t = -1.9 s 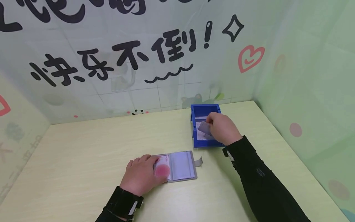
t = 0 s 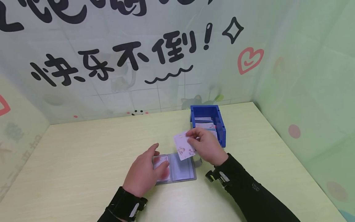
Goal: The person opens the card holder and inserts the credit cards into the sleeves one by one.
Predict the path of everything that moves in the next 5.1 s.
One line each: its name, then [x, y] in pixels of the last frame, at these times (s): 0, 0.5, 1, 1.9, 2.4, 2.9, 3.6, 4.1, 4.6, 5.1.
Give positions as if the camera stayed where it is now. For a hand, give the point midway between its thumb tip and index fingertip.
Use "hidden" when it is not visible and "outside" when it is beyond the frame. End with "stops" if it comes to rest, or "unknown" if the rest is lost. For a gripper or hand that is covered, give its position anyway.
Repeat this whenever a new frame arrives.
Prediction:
pale pink floral card: [185, 146] [180, 150] [175, 153] [168, 158] [165, 164] [165, 166] [169, 166] [171, 166] [174, 166] [178, 166]
left hand: [162, 151] [164, 151] [166, 151] [162, 151] [159, 156] [160, 158] [163, 158] [164, 159] [167, 162] [169, 163]
right hand: [185, 138] [180, 141] [176, 145] [178, 153] [182, 156] stops

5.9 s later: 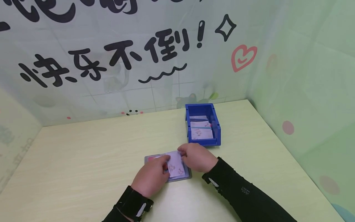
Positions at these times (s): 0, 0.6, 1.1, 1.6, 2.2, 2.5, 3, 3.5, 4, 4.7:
pale pink floral card: [175, 165] [176, 162] [176, 161] [177, 162] [178, 164] [175, 165] [171, 164] [167, 163] [164, 167] [166, 168]
left hand: [168, 162] [168, 161] [169, 164] [158, 157] [158, 165] [158, 165] [159, 165] [158, 164] [157, 162] [159, 166]
right hand: [177, 152] [176, 150] [177, 149] [176, 151] [174, 150] [171, 150] [165, 156] [163, 161] [162, 165] [166, 161]

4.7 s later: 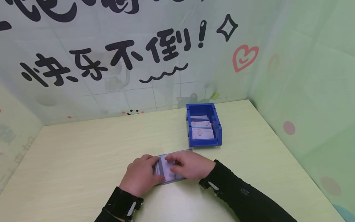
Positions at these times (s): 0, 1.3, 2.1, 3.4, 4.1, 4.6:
right hand: [167, 161] [195, 131] [196, 131] [196, 132] [194, 132] [196, 130]

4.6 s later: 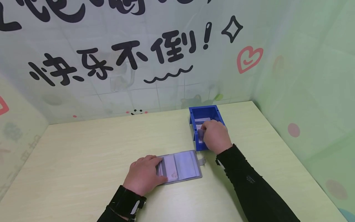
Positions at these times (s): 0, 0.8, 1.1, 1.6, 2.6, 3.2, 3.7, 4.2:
pale pink floral card: [202, 134] [203, 129] [190, 143] [183, 161] [180, 165] [176, 165] [173, 167] [170, 167]
right hand: [200, 130] [203, 122] [190, 133] [180, 149] [178, 152] [176, 154] [175, 156] [173, 158]

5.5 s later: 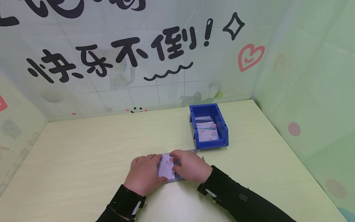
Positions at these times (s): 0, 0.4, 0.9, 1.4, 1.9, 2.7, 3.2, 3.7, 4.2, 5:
right hand: [169, 160] [172, 156] [196, 129] [198, 131] [199, 131] [201, 133] [198, 129] stops

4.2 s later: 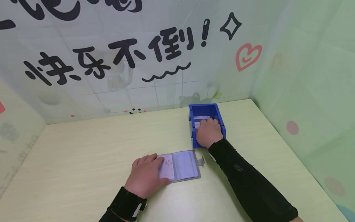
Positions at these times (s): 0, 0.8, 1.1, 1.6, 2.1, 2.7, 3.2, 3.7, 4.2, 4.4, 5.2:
pale pink floral card: hidden hidden [200, 133] [202, 131] [199, 135] [181, 151] [176, 156] [170, 157] [169, 161] [169, 163] [172, 166]
right hand: [197, 126] [196, 129] [196, 132] [200, 127] [197, 125] [181, 139] [176, 145] [178, 149] [184, 150] stops

